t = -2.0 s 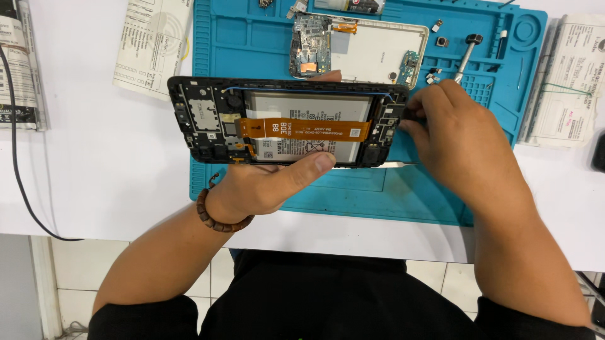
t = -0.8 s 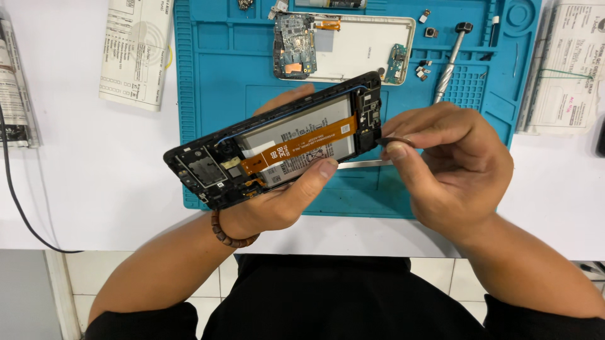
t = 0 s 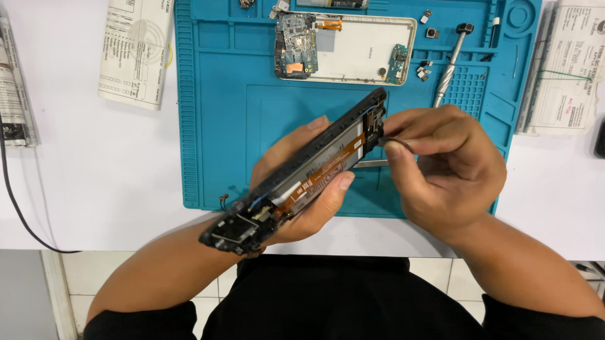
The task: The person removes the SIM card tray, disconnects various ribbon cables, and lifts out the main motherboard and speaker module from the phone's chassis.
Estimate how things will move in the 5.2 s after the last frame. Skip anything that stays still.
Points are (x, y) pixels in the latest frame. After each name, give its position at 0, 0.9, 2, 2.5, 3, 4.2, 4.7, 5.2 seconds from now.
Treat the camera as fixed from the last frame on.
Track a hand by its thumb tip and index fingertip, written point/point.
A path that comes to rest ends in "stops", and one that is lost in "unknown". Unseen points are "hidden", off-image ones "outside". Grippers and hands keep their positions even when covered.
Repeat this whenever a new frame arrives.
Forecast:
black phone chassis with battery: (302, 170) (280, 140) (273, 125) (284, 137) (289, 144) (291, 127) (292, 135) (286, 119)
thin metal opening pick: (395, 142) (396, 128) (381, 147) (390, 135) (389, 136) (371, 138) stops
small black speaker module: (372, 142) (365, 134) (359, 133) (365, 143) (369, 150) (363, 158) (366, 160) (363, 150)
thin blue antenna cable: (317, 148) (290, 106) (287, 83) (302, 102) (309, 112) (311, 95) (318, 103) (308, 86)
orange ribbon cable: (321, 175) (299, 139) (291, 118) (304, 136) (309, 145) (309, 129) (314, 138) (306, 120)
left hand: (348, 183)/(317, 134) (334, 171)/(324, 137) (326, 163)/(322, 132) (333, 159)/(314, 84) (337, 164)/(330, 107) (336, 167)/(335, 136) (338, 176)/(341, 143) (332, 158)/(332, 129)
right hand: (391, 147)/(412, 155) (399, 135)/(413, 137) (399, 155)/(393, 145) (403, 138)/(395, 135) (407, 143)/(401, 140) (392, 140)/(377, 146) (378, 147)/(372, 141) (368, 158)/(379, 128)

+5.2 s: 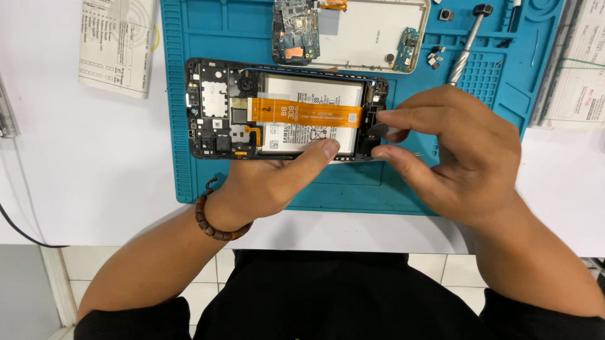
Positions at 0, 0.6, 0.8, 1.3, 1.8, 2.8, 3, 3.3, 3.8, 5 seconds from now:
black phone chassis with battery: (285, 111) (289, 114) (286, 112) (285, 112) (274, 105) (272, 103) (272, 102) (272, 108) (291, 127) (301, 143)
thin metal opening pick: (378, 130) (380, 147) (372, 153) (386, 156) (409, 55) (390, 79) (368, 119) hidden hidden (370, 124)
small black speaker module: (369, 146) hidden hidden hidden (399, 61) (383, 43) stops
thin blue antenna cable: (310, 75) (312, 77) (308, 74) (307, 73) (292, 67) (294, 72) (299, 73) (303, 81) (326, 97) (385, 122)
orange ribbon cable: (307, 113) (309, 115) (306, 112) (306, 111) (296, 103) (295, 107) (295, 111) (299, 117) (314, 129) (316, 146)
left hand: (335, 155)/(335, 123) (338, 158)/(336, 131) (335, 153)/(333, 126) (334, 151)/(332, 123) (321, 149)/(326, 138) (312, 153)/(316, 142) (308, 139)/(312, 105) (309, 142)/(311, 111) (321, 161)/(327, 151) (333, 151)/(332, 101)
right hand: (375, 156)/(388, 124) (384, 146)/(393, 146) (384, 146)/(385, 155) (394, 149)/(398, 161) (408, 56)/(424, 58) (416, 87)/(412, 98) (373, 129)/(374, 127) (372, 126)/(382, 120) (390, 122)/(427, 100) (410, 135)/(459, 85)

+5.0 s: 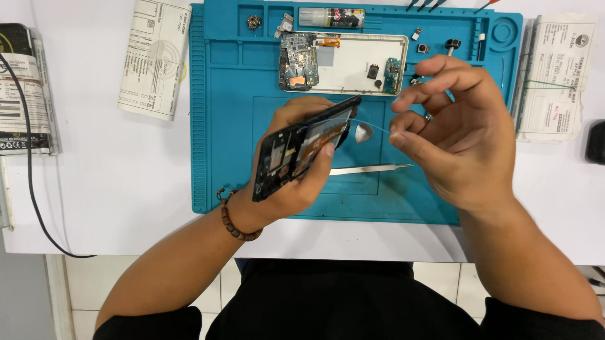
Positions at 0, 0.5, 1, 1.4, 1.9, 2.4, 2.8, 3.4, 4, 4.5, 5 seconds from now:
black phone chassis with battery: (304, 146) (272, 115) (298, 124) (314, 122) (292, 103) (312, 112) (320, 109) (346, 126) (328, 117) (323, 108) (321, 109)
thin metal opening pick: (363, 133) (363, 133) (363, 133) (363, 133) (363, 133) (374, 124) (383, 116) hidden hidden (382, 129) (367, 125)
thin blue antenna cable: (369, 124) (356, 70) (350, 66) stops
orange ribbon cable: (317, 148) (291, 122) (315, 137) (331, 135) (299, 125) (319, 134) (326, 131) (344, 151) (341, 174) (351, 194) (361, 203)
left hand: (330, 152)/(329, 113) (301, 141)/(293, 116) (321, 150)/(322, 122) (330, 148)/(330, 120) (289, 117)/(291, 87) (309, 130)/(310, 91) (315, 135)/(317, 90) (336, 150)/(339, 105) (336, 146)/(328, 94) (345, 161)/(320, 87) (349, 169)/(310, 89)
right hand: (395, 140)/(428, 97) (406, 76)/(416, 55) (392, 75)/(399, 62) (365, 148)/(363, 117) (444, 82)/(460, 72) (364, 147)/(372, 135) (386, 125)/(385, 106) (367, 144)/(366, 139) (356, 188)/(356, 190) (387, 131)/(389, 124) (375, 133)/(390, 136)

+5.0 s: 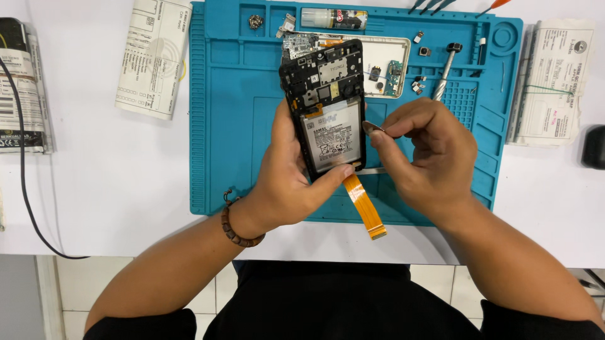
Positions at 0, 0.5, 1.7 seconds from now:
black phone chassis with battery: (325, 111) (330, 120) (306, 113)
orange ribbon cable: (364, 206) (372, 200) (346, 169)
left hand: (352, 172)/(314, 91) (358, 179)/(321, 112) (329, 146)/(313, 100)
right hand: (378, 136)/(394, 139) (367, 139)/(382, 151) (358, 159)/(372, 165)

